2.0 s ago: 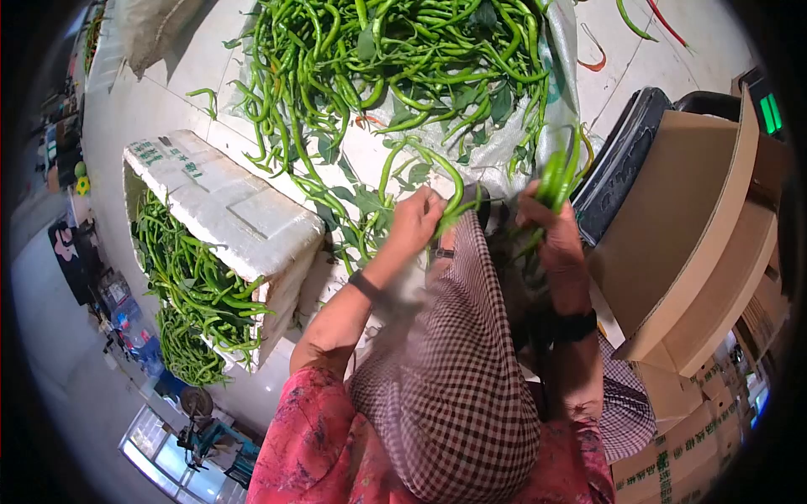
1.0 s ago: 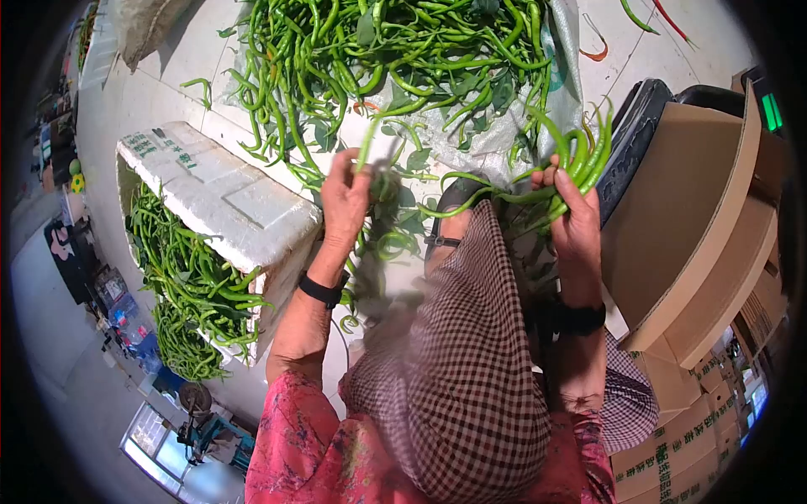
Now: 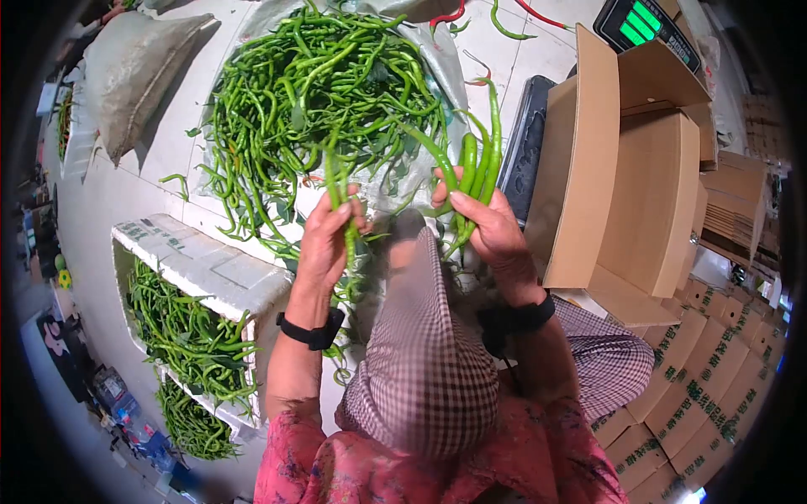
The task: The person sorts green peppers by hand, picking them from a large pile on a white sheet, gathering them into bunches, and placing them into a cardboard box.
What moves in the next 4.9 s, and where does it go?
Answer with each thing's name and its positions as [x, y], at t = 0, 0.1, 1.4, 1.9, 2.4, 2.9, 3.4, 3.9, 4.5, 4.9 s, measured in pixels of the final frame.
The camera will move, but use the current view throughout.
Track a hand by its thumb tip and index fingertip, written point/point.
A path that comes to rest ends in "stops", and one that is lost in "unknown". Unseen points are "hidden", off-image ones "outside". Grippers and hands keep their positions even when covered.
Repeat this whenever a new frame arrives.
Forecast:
bunch of green peppers: [472, 170] [463, 161] [575, 195] [487, 249] [472, 284] [473, 284] [478, 288] [487, 330] [587, 228] [618, 192]
small bunch of green peppers: [338, 189] [363, 177] [291, 285] hidden hidden hidden hidden hidden hidden hidden
left hand: [347, 206]/[355, 189] [372, 192]/[384, 172] [276, 332]/[297, 260] [573, 451]/[565, 370] [498, 331]/[512, 296] [521, 339]/[533, 280] [536, 349]/[537, 294] [517, 403]/[547, 411] [697, 314]/[697, 285] [661, 198]/[628, 153]
right hand: [455, 195]/[441, 174] [441, 198]/[435, 175] [556, 312]/[547, 248] [517, 387]/[547, 362] [527, 473]/[525, 465] [536, 429]/[530, 413] [573, 391]/[555, 374] [568, 462]/[592, 464] [707, 381]/[712, 360] [690, 391]/[693, 364]

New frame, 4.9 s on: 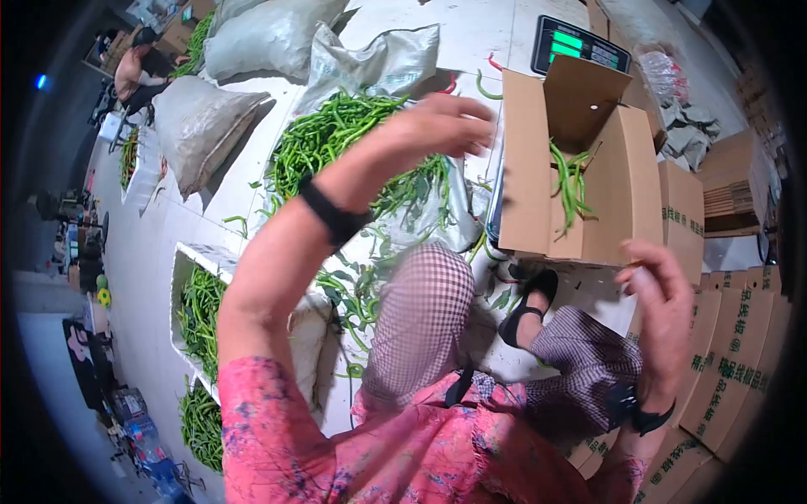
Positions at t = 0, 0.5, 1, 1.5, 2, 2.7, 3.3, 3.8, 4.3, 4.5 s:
large bunch of green peppers: hidden [362, 145] [372, 137] [380, 151] [365, 141] [381, 164] [378, 164] [386, 171] [379, 191] [380, 192]
left hand: [494, 128]/[493, 124] [338, 164]/[331, 158] [368, 138]/[355, 123] [365, 168]/[367, 138] [343, 152]/[348, 131] [376, 187]/[362, 156] [367, 177]/[364, 160] [386, 173]/[374, 161] [342, 197]/[342, 196] [346, 192]/[346, 188]
right hand: [635, 275]/[627, 252] [428, 210]/[426, 211] [435, 155]/[444, 160] [404, 142]/[406, 146] [382, 144]/[384, 138] [393, 157]/[392, 152] [400, 154]/[398, 152] [394, 164]/[402, 166] [422, 183]/[425, 180] [416, 189]/[415, 187]

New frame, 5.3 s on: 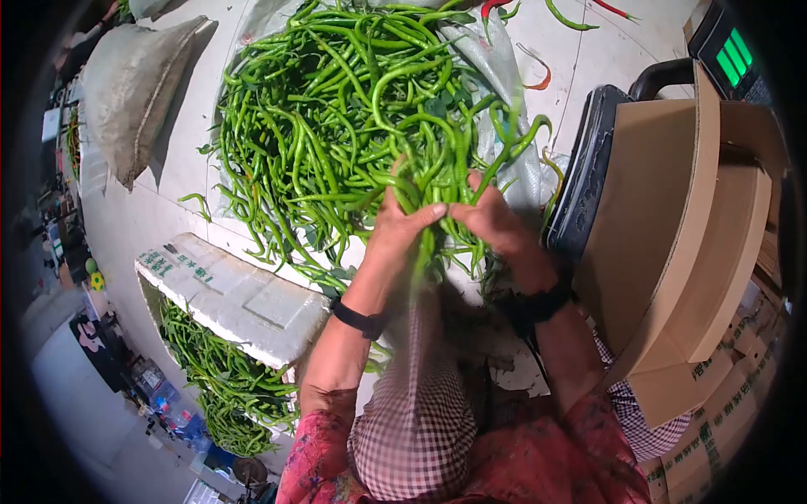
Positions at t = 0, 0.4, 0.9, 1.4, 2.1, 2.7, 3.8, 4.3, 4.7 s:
large bunch of green peppers: [435, 176] [417, 179] [358, 247] [266, 399] outside outside [459, 474] [456, 475] outside
small bunch of green peppers: hidden hidden hidden hidden hidden hidden [680, 393] [669, 414] [641, 458]
left hand: [444, 205]/[412, 162] [416, 192]/[413, 173] [352, 252]/[346, 196] [188, 428]/[177, 270] [142, 503]/[112, 459] outside [416, 493]/[433, 432] [405, 493]/[436, 438] outside/[396, 502]
right hand: [445, 202]/[445, 171] [435, 256]/[433, 201] [433, 363]/[429, 326] [497, 473]/[507, 477] unknown

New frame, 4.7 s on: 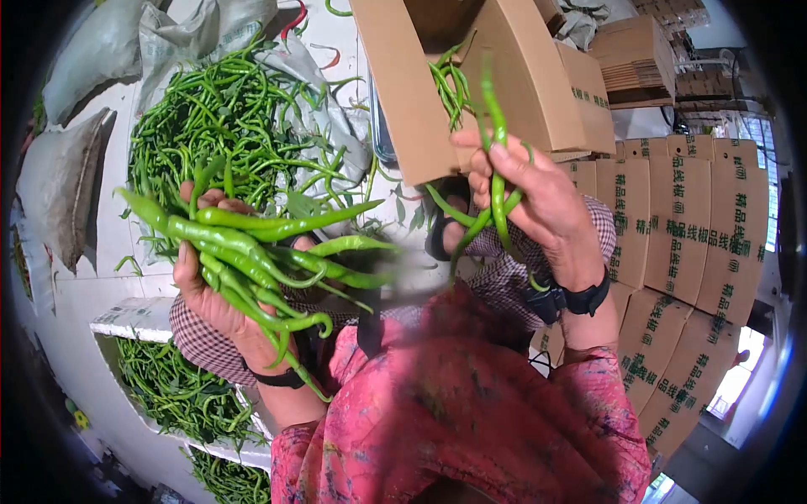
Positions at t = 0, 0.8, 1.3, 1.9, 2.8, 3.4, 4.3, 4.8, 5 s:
large bunch of green peppers: [246, 252] [254, 268] [267, 264] [287, 248] [303, 211] [311, 197] [300, 217] [290, 229] [305, 229]
small bunch of green peppers: [496, 176] [505, 234] [584, 157] hidden hidden hidden hidden hidden hidden
pair of green peppers: hidden hidden hidden hidden [307, 131] [320, 131] [482, 67] [461, 57] [444, 82]
left hand: [183, 259]/[192, 184] [184, 269]/[187, 195] [195, 270]/[199, 188] [237, 252]/[248, 164] [311, 204]/[301, 157] [325, 192]/[302, 160] [286, 210]/[268, 166] [273, 241]/[261, 169] [288, 241]/[283, 165]
right hand: [504, 137]/[470, 129] [537, 163]/[494, 162] [620, 82]/[595, 68] [414, 113]/[416, 96] [324, 204]/[304, 158] [353, 171]/[353, 146] [490, 43]/[459, 41] [501, 57]/[512, 44] [381, 157]/[373, 157]

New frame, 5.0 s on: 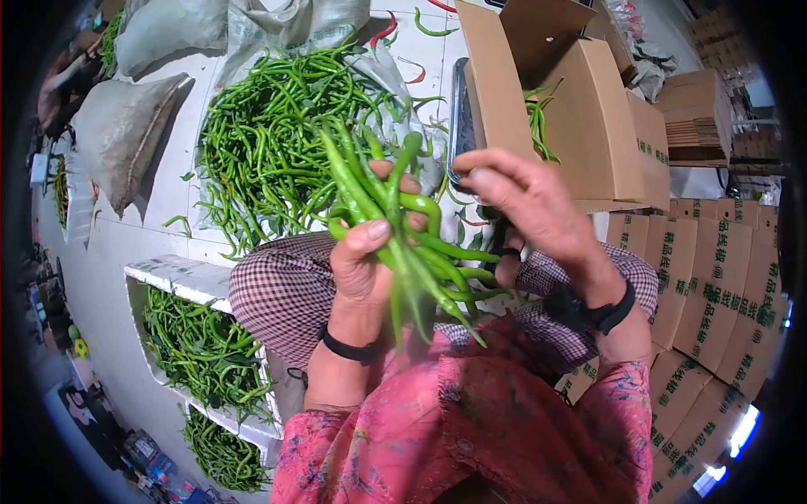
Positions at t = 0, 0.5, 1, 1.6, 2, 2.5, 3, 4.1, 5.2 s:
large bunch of green peppers: [393, 227] [407, 211] [397, 215] [399, 202] [407, 214] [412, 216] [382, 219] [392, 231] [408, 233]
small bunch of green peppers: hidden [471, 130] [485, 132] [442, 180] [447, 174] [451, 180] [495, 177] [554, 158] [570, 73]
left hand: [378, 234]/[382, 166] [437, 229]/[426, 180] [401, 207]/[390, 172] [412, 197]/[404, 165] [427, 208]/[415, 175] [433, 205]/[411, 172] [396, 191]/[376, 166] [392, 201]/[375, 171] [404, 229]/[397, 169]
right hand: [475, 178]/[464, 176] [483, 144]/[456, 128] [505, 165]/[471, 159] [419, 232]/[428, 188] [442, 199]/[428, 195] [437, 228]/[412, 186] [507, 219]/[481, 196] [584, 204]/[558, 177] [602, 123]/[611, 83]

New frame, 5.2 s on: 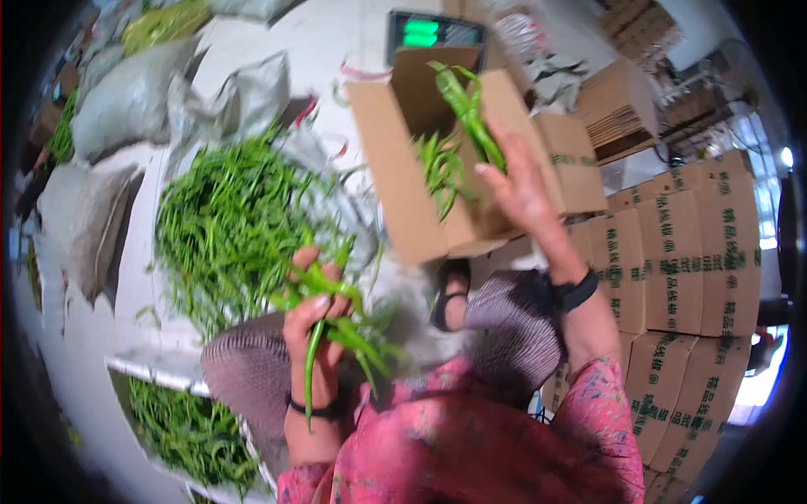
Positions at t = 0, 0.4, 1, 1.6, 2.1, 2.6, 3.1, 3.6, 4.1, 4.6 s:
large bunch of green peppers: [328, 302] [327, 316] [352, 270] [363, 239] [360, 247] [368, 253] [375, 254] [381, 249] [381, 248] [374, 236]
small bunch of green peppers: [470, 116] [444, 173] [444, 173] [442, 164] [469, 113] [497, 109] [498, 118] [489, 136] [479, 149] [442, 157]
left hand: [321, 300]/[311, 251] [311, 313]/[302, 251] [339, 274]/[328, 228] [360, 241]/[345, 214] [356, 248]/[344, 217] [363, 252]/[351, 220] [370, 247]/[356, 216] [377, 244]/[363, 216] [378, 241]/[364, 214] [375, 232]/[361, 214]
right hand: [489, 161]/[489, 122] [418, 256]/[406, 246] [449, 159]/[457, 157] [428, 176]/[439, 172] [468, 110]/[456, 112] [509, 113]/[474, 104] [503, 99]/[477, 91] [486, 121]/[475, 120] [469, 137]/[464, 142] [445, 162]/[445, 171]

